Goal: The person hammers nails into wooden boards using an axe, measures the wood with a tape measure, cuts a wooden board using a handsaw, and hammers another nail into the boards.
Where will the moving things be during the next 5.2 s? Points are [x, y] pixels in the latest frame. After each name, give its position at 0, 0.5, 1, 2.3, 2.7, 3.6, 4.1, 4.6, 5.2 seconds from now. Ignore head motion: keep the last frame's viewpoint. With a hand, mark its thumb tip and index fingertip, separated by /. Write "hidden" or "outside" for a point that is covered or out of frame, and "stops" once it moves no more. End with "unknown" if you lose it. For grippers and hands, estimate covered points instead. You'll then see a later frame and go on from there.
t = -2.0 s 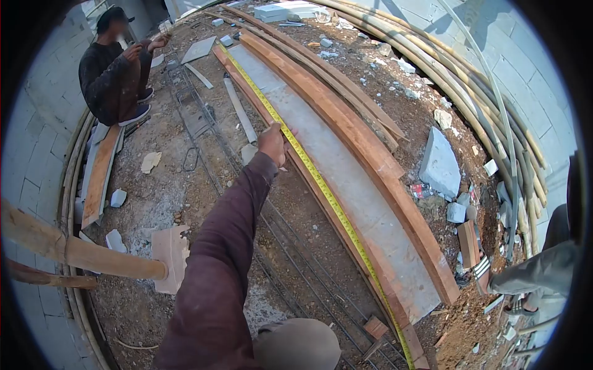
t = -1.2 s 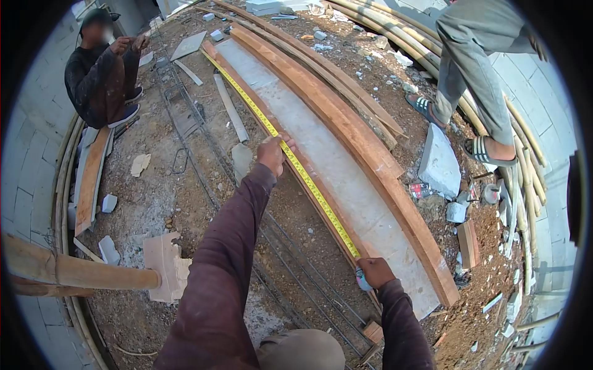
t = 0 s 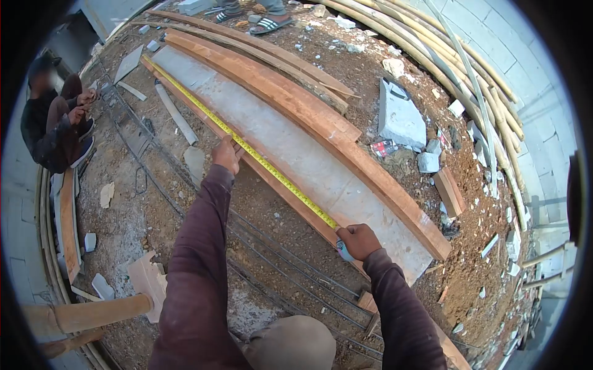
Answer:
blue tape measure with yellow blade: [345, 249] [437, 339] [429, 342] [427, 341] [427, 340] [429, 341] [432, 330] [437, 332] outside
left hand: [228, 135]/[232, 135] [302, 238]/[304, 233] [447, 290]/[438, 282] [419, 324]/[427, 308] [420, 324]/[426, 308] [421, 325]/[424, 308] [425, 324]/[434, 300] [423, 323]/[429, 297] [416, 319]/[418, 306]
right hand: [338, 232]/[344, 240] [434, 326]/[435, 328] [432, 332]/[434, 333] [434, 332]/[434, 330] [433, 332]/[433, 329] [432, 332]/[433, 331] [430, 324]/[430, 320] [442, 318]/[437, 324] outside

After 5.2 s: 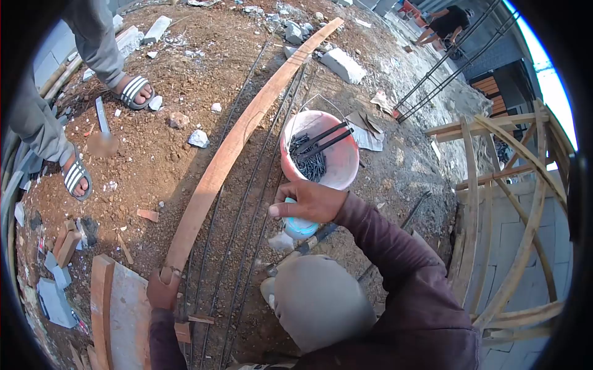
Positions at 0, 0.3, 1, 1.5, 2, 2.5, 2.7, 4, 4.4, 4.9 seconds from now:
blue tape measure with yellow blade: [299, 223] [352, 152] hidden hidden hidden hidden hidden hidden hidden hidden
handsaw with pale wooden handle: outside outside outside outside outside hidden hidden outside outside [319, 349]
right hand: [270, 209]/[284, 211] [338, 140]/[349, 142] [224, 154]/[229, 146] [116, 326]/[101, 307] outside/[192, 368] [183, 343]/[172, 318] [169, 324]/[159, 299] [321, 309]/[321, 314] [297, 337]/[298, 339] [344, 365]/[347, 362]

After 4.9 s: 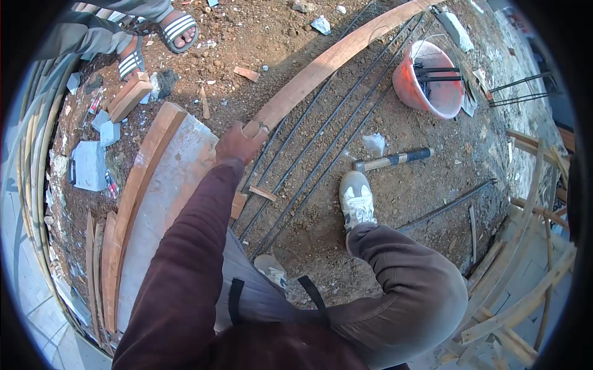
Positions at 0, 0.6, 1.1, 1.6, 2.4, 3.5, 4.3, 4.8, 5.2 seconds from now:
handsaw with pale wooden handle: [350, 275] [486, 201] [299, 130] [293, 148] [323, 173] [325, 174] [325, 172] [277, 131] [273, 131]
left hand: [265, 132]/[243, 132] [253, 124]/[242, 132] [251, 121]/[243, 133] [251, 120]/[243, 132] [249, 120]/[241, 131] [241, 150]/[235, 136] stops
right hand: [374, 299]/[377, 298] [506, 275]/[520, 243] [324, 171]/[325, 145] [312, 188]/[312, 162] [337, 208]/[336, 184] [339, 213]/[337, 188] [340, 213]/[338, 189] [305, 175]/[301, 152] [301, 174]/[300, 150]

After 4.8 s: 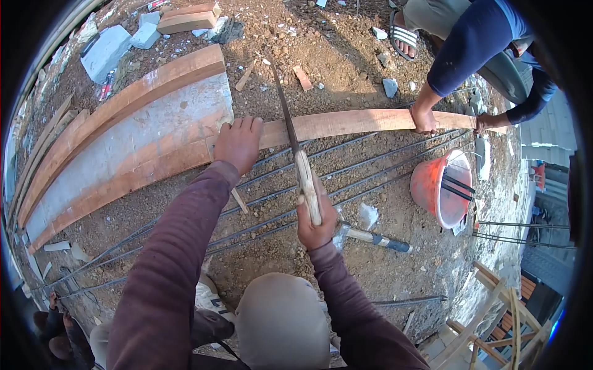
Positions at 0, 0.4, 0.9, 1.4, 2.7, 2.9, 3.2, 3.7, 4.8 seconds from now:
handsaw with pale wooden handle: [296, 148] [293, 145] [295, 140] [308, 209] [304, 194] [297, 160] [290, 125] [299, 173] [293, 135]
right hand: [302, 207]/[312, 182] [300, 203]/[314, 179] [301, 201]/[313, 178] [310, 257]/[321, 236] [306, 239]/[318, 218] [303, 221]/[314, 200] [299, 198]/[309, 178] [305, 234]/[314, 214] [298, 198]/[308, 177]

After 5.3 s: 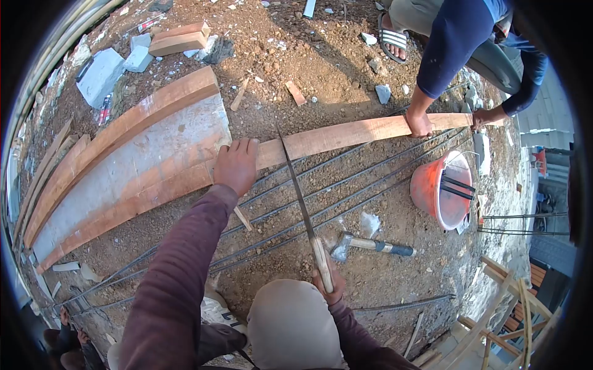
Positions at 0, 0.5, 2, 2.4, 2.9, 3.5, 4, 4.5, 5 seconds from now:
handsaw with pale wooden handle: [308, 223] [306, 221] [313, 235] [313, 231] [298, 184] [307, 211] [309, 227] [327, 197] [279, 169]
left hand: [250, 160]/[252, 146] [250, 160]/[254, 145] [255, 171]/[254, 146] [253, 166]/[254, 141] [254, 167]/[251, 143] [252, 163]/[253, 144] [254, 169]/[253, 144] [259, 173]/[254, 143] [127, 132]/[125, 130]
right hand: [310, 256]/[320, 238] [311, 254]/[321, 234] [319, 275]/[327, 254] [319, 269]/[327, 249] [309, 238]/[316, 219] [318, 260]/[326, 239] [320, 270]/[327, 251] [338, 266]/[351, 244] [336, 259]/[347, 204]

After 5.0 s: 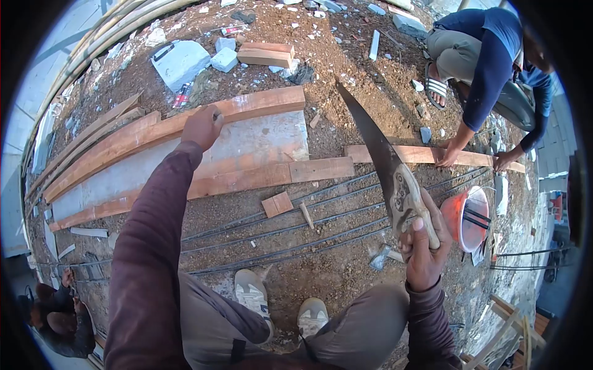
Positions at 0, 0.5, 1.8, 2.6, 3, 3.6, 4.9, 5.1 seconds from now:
handsaw with pale wooden handle: [387, 166] [276, 138] [272, 135] [269, 146] [269, 141] [262, 92] [272, 137] [261, 90]
left hand: [225, 118]/[221, 117] [256, 95]/[247, 93] [252, 94]/[247, 95] [250, 116]/[244, 98] stops
right hand: [417, 219]/[419, 192] [281, 182]/[295, 161] [275, 168]/[286, 147] [270, 182]/[281, 159] [273, 180]/[282, 158] [269, 135]/[277, 116] [273, 165]/[282, 149] [268, 131]/[276, 113]

